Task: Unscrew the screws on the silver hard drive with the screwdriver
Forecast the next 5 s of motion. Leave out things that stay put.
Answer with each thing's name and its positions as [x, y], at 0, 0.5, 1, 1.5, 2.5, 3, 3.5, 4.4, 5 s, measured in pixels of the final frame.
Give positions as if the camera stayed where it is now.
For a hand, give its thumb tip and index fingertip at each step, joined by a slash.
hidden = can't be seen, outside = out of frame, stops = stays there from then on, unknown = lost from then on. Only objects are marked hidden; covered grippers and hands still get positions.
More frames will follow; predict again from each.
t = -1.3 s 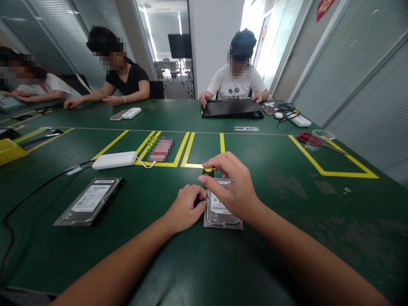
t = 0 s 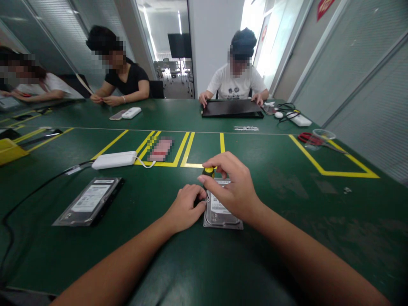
right hand: [204, 176]/[203, 169] [203, 177]/[204, 170] [205, 175]/[199, 167] [208, 173]/[200, 165] [212, 173]/[201, 170] [209, 173]/[202, 168] [205, 175]/[203, 167] [208, 172]/[201, 168] [209, 174]/[204, 169]

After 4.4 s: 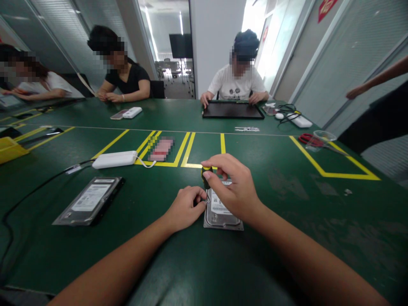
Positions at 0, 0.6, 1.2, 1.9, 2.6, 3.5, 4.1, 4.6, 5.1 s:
right hand: [209, 172]/[202, 168] [210, 174]/[205, 169] [209, 174]/[205, 168] [209, 173]/[206, 168] [211, 174]/[205, 168] [209, 173]/[206, 168] [208, 176]/[205, 165] [207, 178]/[205, 163] [201, 182]/[202, 182]

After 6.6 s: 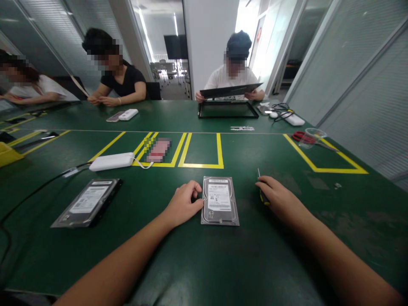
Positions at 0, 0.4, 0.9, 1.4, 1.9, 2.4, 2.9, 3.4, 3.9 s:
left hand: [200, 200]/[200, 193] [201, 201]/[203, 192] [219, 216]/[226, 209] [232, 211]/[238, 205] [233, 218]/[237, 209] stops
right hand: [273, 195]/[255, 185] [274, 192]/[256, 184] [273, 191]/[257, 185] [273, 192]/[258, 185] [272, 195]/[258, 188] [264, 199]/[259, 191] [266, 198]/[260, 187] [330, 208]/[336, 210] [339, 187]/[338, 187]

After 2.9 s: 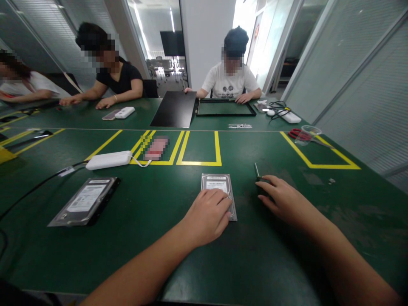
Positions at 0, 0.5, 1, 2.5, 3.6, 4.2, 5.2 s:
small silver screw: hidden hidden hidden [225, 195] [231, 202] [232, 202] [231, 207]
left hand: [229, 214]/[234, 205] [230, 213]/[233, 206] [230, 213]/[233, 206] [225, 202]/[225, 196] [226, 207]/[230, 206] [229, 208]/[233, 206] [229, 209]/[229, 210]
right hand: [262, 194]/[257, 183] [323, 202]/[329, 204] [332, 182]/[331, 182] [225, 196]/[228, 201] [232, 203]/[232, 210] [232, 204]/[232, 211] [231, 207]/[233, 212]

